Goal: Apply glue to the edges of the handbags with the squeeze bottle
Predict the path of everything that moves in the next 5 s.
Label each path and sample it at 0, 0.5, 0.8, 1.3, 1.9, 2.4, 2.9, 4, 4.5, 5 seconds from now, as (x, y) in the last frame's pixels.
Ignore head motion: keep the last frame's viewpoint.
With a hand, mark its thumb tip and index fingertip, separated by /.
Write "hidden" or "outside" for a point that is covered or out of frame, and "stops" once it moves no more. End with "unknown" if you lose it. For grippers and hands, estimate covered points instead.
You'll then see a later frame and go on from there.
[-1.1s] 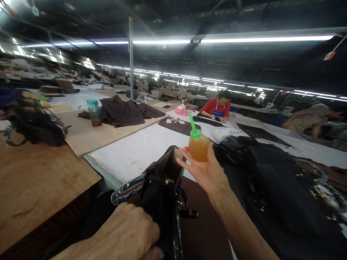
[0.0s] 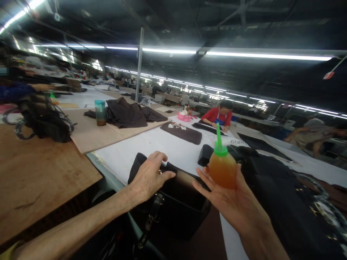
glue squeeze bottle with green nozzle: (222, 168) (214, 171) (217, 172) (227, 173) (251, 197) (230, 201) (222, 203) (220, 195) (218, 198) (219, 194)
black handbag with wrapped handles: (172, 199) (173, 202) (175, 202) (173, 200) (155, 194) (134, 215) (132, 220) (143, 202) stops
left hand: (174, 175)/(169, 164) (181, 186)/(167, 176) (179, 175)/(169, 170) (174, 169)/(174, 171) (181, 163)/(177, 161) (163, 191)/(161, 183) (163, 193)/(159, 186) (170, 176)/(167, 174) stops
right hand: (233, 164)/(212, 162) (226, 162)/(206, 161) (229, 164)/(207, 164) (238, 166)/(217, 166) (253, 195)/(245, 187) (230, 202)/(237, 185) (224, 209)/(230, 189) (220, 197)/(227, 184) (218, 199)/(224, 185) (218, 196)/(225, 183)

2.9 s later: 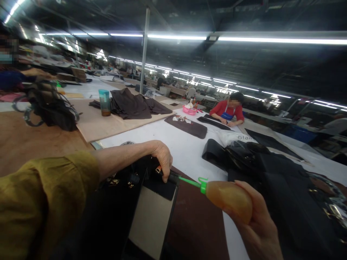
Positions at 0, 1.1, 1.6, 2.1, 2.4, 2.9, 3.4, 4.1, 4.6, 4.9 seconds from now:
glue squeeze bottle with green nozzle: (228, 200) (226, 191) (222, 193) (223, 189) (222, 190) (216, 201) (209, 213) (203, 226) (217, 217) (210, 209)
black handbag with wrapped handles: (133, 209) (145, 193) (146, 189) (146, 191) (146, 190) (146, 189) (147, 189) (145, 193) (157, 171) (157, 173)
left hand: (165, 186)/(161, 178) (173, 169)/(170, 167) (174, 167)/(173, 164) (172, 169)/(171, 164) (172, 169)/(171, 164) (172, 170)/(171, 165) (172, 171)/(170, 166) (170, 175)/(170, 169) (183, 166)/(184, 162) (182, 178)/(183, 170)
right hand: (229, 206)/(237, 186) (225, 193)/(233, 180) (223, 195)/(230, 181) (223, 191)/(231, 179) (222, 193)/(230, 180) (215, 205)/(221, 189) (209, 219)/(214, 201) (203, 229)/(207, 212) (221, 215)/(221, 205) (212, 208)/(216, 199)

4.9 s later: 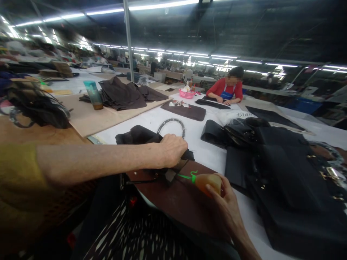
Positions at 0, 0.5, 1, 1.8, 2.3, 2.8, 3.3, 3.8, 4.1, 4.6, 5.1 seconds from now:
glue squeeze bottle with green nozzle: (208, 184) (204, 185) (204, 188) (203, 193) (202, 197) (203, 193) (204, 196) (203, 204) (203, 209) (201, 211) (202, 223)
black handbag with wrapped handles: (152, 157) (147, 159) (143, 166) (133, 181) (132, 183) (133, 188) (132, 190) (133, 191) stops
left hand: (178, 159)/(178, 152) (173, 159)/(173, 155) (166, 162)/(169, 160) (164, 173)/(164, 174) (163, 173)/(163, 175) (162, 176)/(162, 179) (162, 177)/(162, 179) (160, 179)/(161, 180) (160, 178)/(162, 179) (161, 178)/(163, 179) (163, 177)/(162, 178)
right hand: (209, 183)/(213, 175) (204, 184)/(208, 176) (205, 186)/(209, 179) (203, 189)/(206, 185) (201, 191)/(204, 188) (204, 189)/(207, 186) (204, 192)/(207, 188) (204, 199)/(205, 193) (203, 206)/(204, 198) (203, 205)/(204, 199) (205, 215)/(201, 213)

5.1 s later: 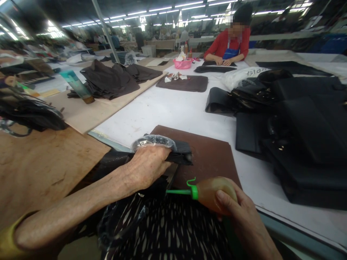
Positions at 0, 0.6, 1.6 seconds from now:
glue squeeze bottle with green nozzle: (216, 195) (213, 200) (211, 168)
right hand: (218, 188)/(213, 185) (215, 191)/(209, 191) (209, 169)/(217, 157)

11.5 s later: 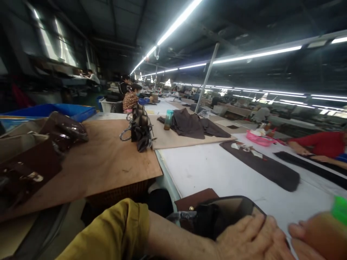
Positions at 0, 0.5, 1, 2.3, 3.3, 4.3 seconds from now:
glue squeeze bottle with green nozzle: outside (295, 204) (293, 227) outside hidden outside
black handbag with wrapped handles: (225, 220) (210, 245) hidden outside (184, 249) (170, 250)
left hand: outside/(278, 235) outside unknown

